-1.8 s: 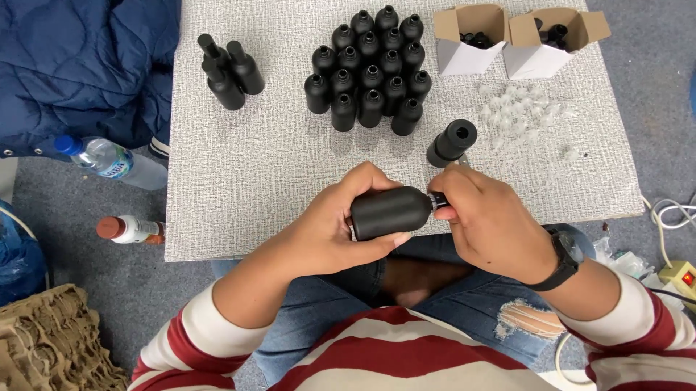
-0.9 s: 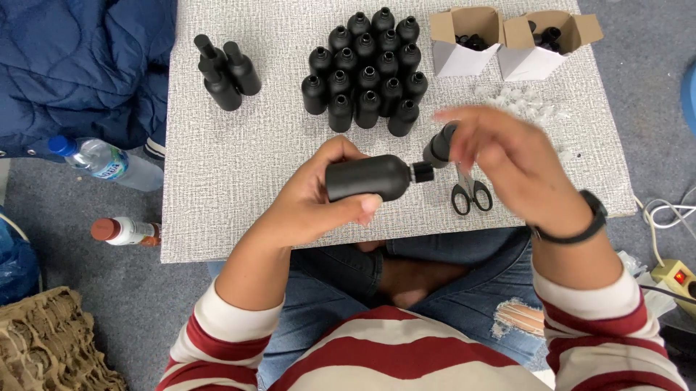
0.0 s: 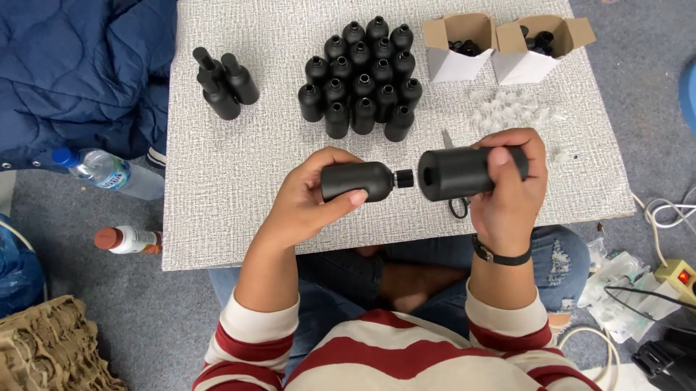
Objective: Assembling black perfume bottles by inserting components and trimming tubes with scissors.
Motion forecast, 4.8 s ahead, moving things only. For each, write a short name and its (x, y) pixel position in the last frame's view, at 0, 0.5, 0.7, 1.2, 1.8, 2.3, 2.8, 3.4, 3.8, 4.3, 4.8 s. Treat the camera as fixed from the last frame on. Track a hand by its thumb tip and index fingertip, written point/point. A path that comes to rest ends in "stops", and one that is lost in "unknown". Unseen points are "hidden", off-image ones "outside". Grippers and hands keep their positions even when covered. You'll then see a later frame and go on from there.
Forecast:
black perfume bottle: (358, 182) (355, 198) (348, 203) (365, 214) (377, 224) (381, 228) (380, 226) (382, 227) (368, 210) (374, 215) (394, 228)
black cylindrical pressing tool: (470, 172) (441, 190) (426, 200) (416, 201) (427, 215) (428, 220) (426, 222) (422, 225) (420, 207) (423, 203) (443, 216)
left hand: (362, 196)/(361, 169) (360, 223)/(353, 193) (355, 212)/(345, 202) (375, 232)/(362, 199) (388, 244)/(376, 214) (387, 247)/(378, 217) (382, 245)/(376, 217) (374, 243)/(376, 216) (373, 237)/(366, 201) (375, 242)/(373, 212) (395, 261)/(387, 244)
right hand: (502, 147)/(495, 148) (436, 216)/(441, 167) (426, 226)/(420, 177) (426, 210)/(421, 172) (421, 219)/(425, 186) (430, 239)/(429, 195) (428, 248)/(426, 201) (412, 260)/(414, 220) (416, 258)/(414, 186) (449, 200)/(420, 171) (455, 215)/(438, 182)

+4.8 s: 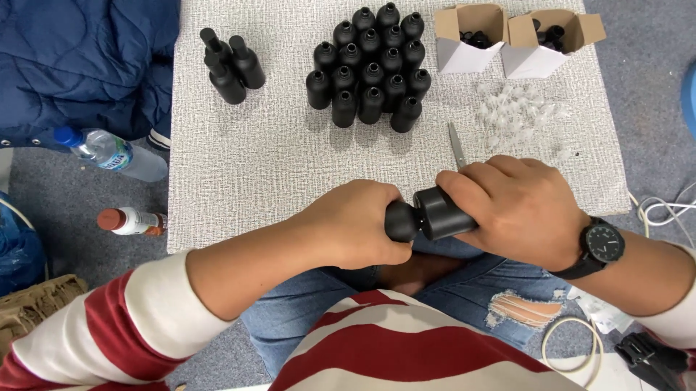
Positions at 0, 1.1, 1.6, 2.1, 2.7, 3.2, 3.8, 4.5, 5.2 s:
black perfume bottle: (398, 222) (393, 225) (392, 227) (349, 188) (372, 223) (389, 180) (389, 180) (356, 206) (372, 186)
black cylindrical pressing tool: (447, 211) (436, 223) (431, 228) (445, 186) (434, 172) (510, 148) (500, 182) (411, 202) (437, 180)
left hand: (398, 255)/(390, 237) (381, 250)/(379, 226) (373, 233)/(388, 210) (368, 210)/(374, 176) (334, 235)/(412, 218) (426, 230)/(416, 157) (406, 217)/(405, 153) (374, 227)/(360, 206) (387, 206)/(372, 178)
right hand: (458, 210)/(444, 176) (437, 250)/(441, 216) (426, 264)/(428, 227) (441, 214)/(454, 177) (431, 183)/(442, 158) (561, 157)/(538, 119) (495, 230)/(538, 160) (411, 239)/(401, 177) (422, 199)/(423, 148)

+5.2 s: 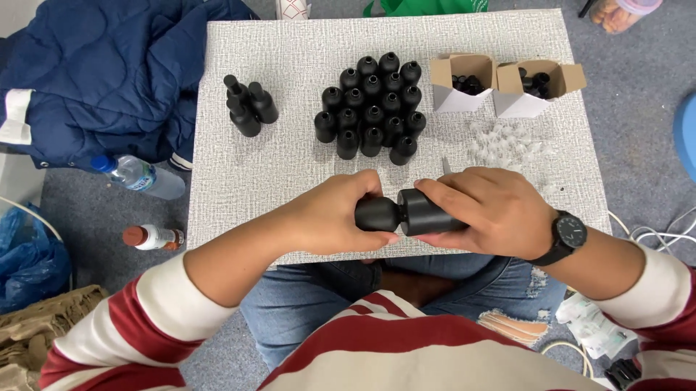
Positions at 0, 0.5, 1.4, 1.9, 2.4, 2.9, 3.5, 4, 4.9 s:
black perfume bottle: (374, 214) (380, 208) (327, 227) (316, 211) (372, 194) (409, 182) (393, 195) (393, 182) (381, 180)
black cylindrical pressing tool: (433, 211) (437, 209) (450, 205) (429, 172) (428, 166) stops
left hand: (388, 233)/(374, 206) (388, 231)/(376, 198) (344, 243)/(334, 222) (307, 208)/(329, 193) (363, 197)/(379, 165) (414, 173)/(414, 155) (379, 169)/(382, 160) (374, 153)/(375, 139) (368, 176)/(370, 145)
right hand: (419, 227)/(420, 183) (424, 230)/(427, 183) (445, 224)/(455, 193) (418, 185)/(435, 151) (411, 199)/(417, 160) (405, 204)/(414, 168) (397, 225)/(406, 178) (397, 208)/(412, 157) (384, 190)/(401, 150)

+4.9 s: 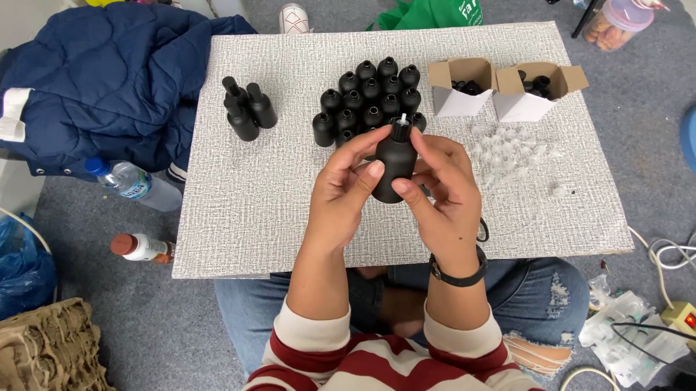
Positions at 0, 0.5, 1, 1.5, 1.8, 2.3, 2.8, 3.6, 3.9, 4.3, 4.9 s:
black perfume bottle: (394, 167) (390, 190) (379, 188) (383, 186) (389, 188) (384, 178) (360, 193) stops
left hand: (379, 163)/(381, 130) (392, 206)/(384, 151) (372, 194)/(368, 157) (376, 185)/(379, 155) (383, 181)/(382, 152) (381, 172)/(384, 148) (377, 204)/(369, 180) (373, 198)/(369, 178) stops
right hand: (396, 177)/(415, 132) (390, 202)/(417, 139) (390, 186)/(392, 158) (389, 192)/(400, 155) (383, 197)/(409, 159) (379, 184)/(399, 161) (485, 114)/(487, 114) (463, 83)/(452, 83) (461, 80)/(453, 77) stops

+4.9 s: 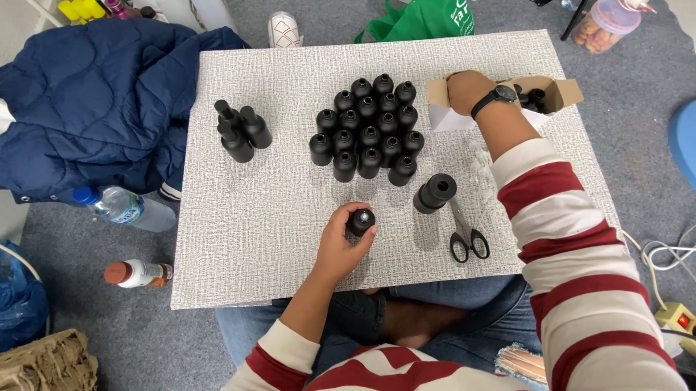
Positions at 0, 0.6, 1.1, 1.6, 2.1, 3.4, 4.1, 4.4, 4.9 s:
black perfume bottle: (360, 223) (361, 223) (363, 223) (364, 224) (364, 222) (370, 229) (369, 236) (375, 239) (377, 242)
small black spray nozzle cap: hidden hidden (468, 82) (471, 86) (483, 79) (431, 197) (430, 211) (435, 213) (435, 213)
left hand: (374, 230)/(367, 209) (376, 231)/(369, 208) (377, 232)/(370, 208) (378, 233)/(369, 209) (377, 234)/(366, 209) (374, 229)/(373, 205) (385, 247)/(378, 210) (388, 243)/(385, 212) (392, 246)/(387, 217)
right hand: (458, 92)/(451, 92) (463, 106)/(453, 97) (458, 107)/(459, 93) (474, 108)/(458, 89) (481, 64)/(478, 57) (456, 187)/(428, 185) (439, 219)/(436, 199) (443, 220)/(444, 203) (447, 217)/(446, 204)

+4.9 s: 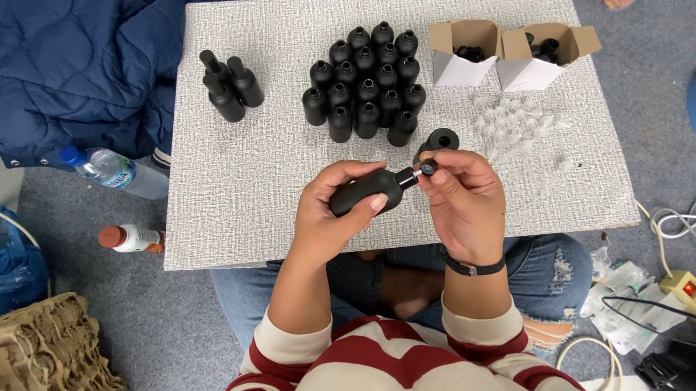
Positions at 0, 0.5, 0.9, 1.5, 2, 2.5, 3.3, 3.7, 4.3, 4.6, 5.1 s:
black perfume bottle: (365, 194) (366, 196) (368, 194) (365, 193) (364, 191) (364, 196) (374, 195) (373, 198) (360, 200) (357, 207) (354, 209)
small black spray nozzle cap: (428, 167) (425, 169) (422, 170) (417, 169) (413, 167) (434, 165) (429, 165) (426, 169) (414, 182) (415, 191) (411, 197)
left hand: (380, 199)/(376, 169) (380, 196)/(377, 171) (381, 193)/(378, 175) (379, 189)/(376, 174) (377, 187)/(375, 173) (376, 192)/(377, 176) (387, 192)/(383, 176) (384, 193)/(382, 177) (379, 205)/(372, 179) (376, 214)/(370, 183) (377, 221)/(370, 187)
right hand: (441, 171)/(441, 157) (434, 174)/(434, 160) (434, 174)/(433, 161) (426, 174)/(429, 161) (421, 173)/(423, 161) (448, 164)/(443, 150) (442, 170)/(447, 160) (437, 174)/(445, 166) (419, 187)/(422, 170) (418, 197)/(422, 182) (412, 197)/(413, 191)

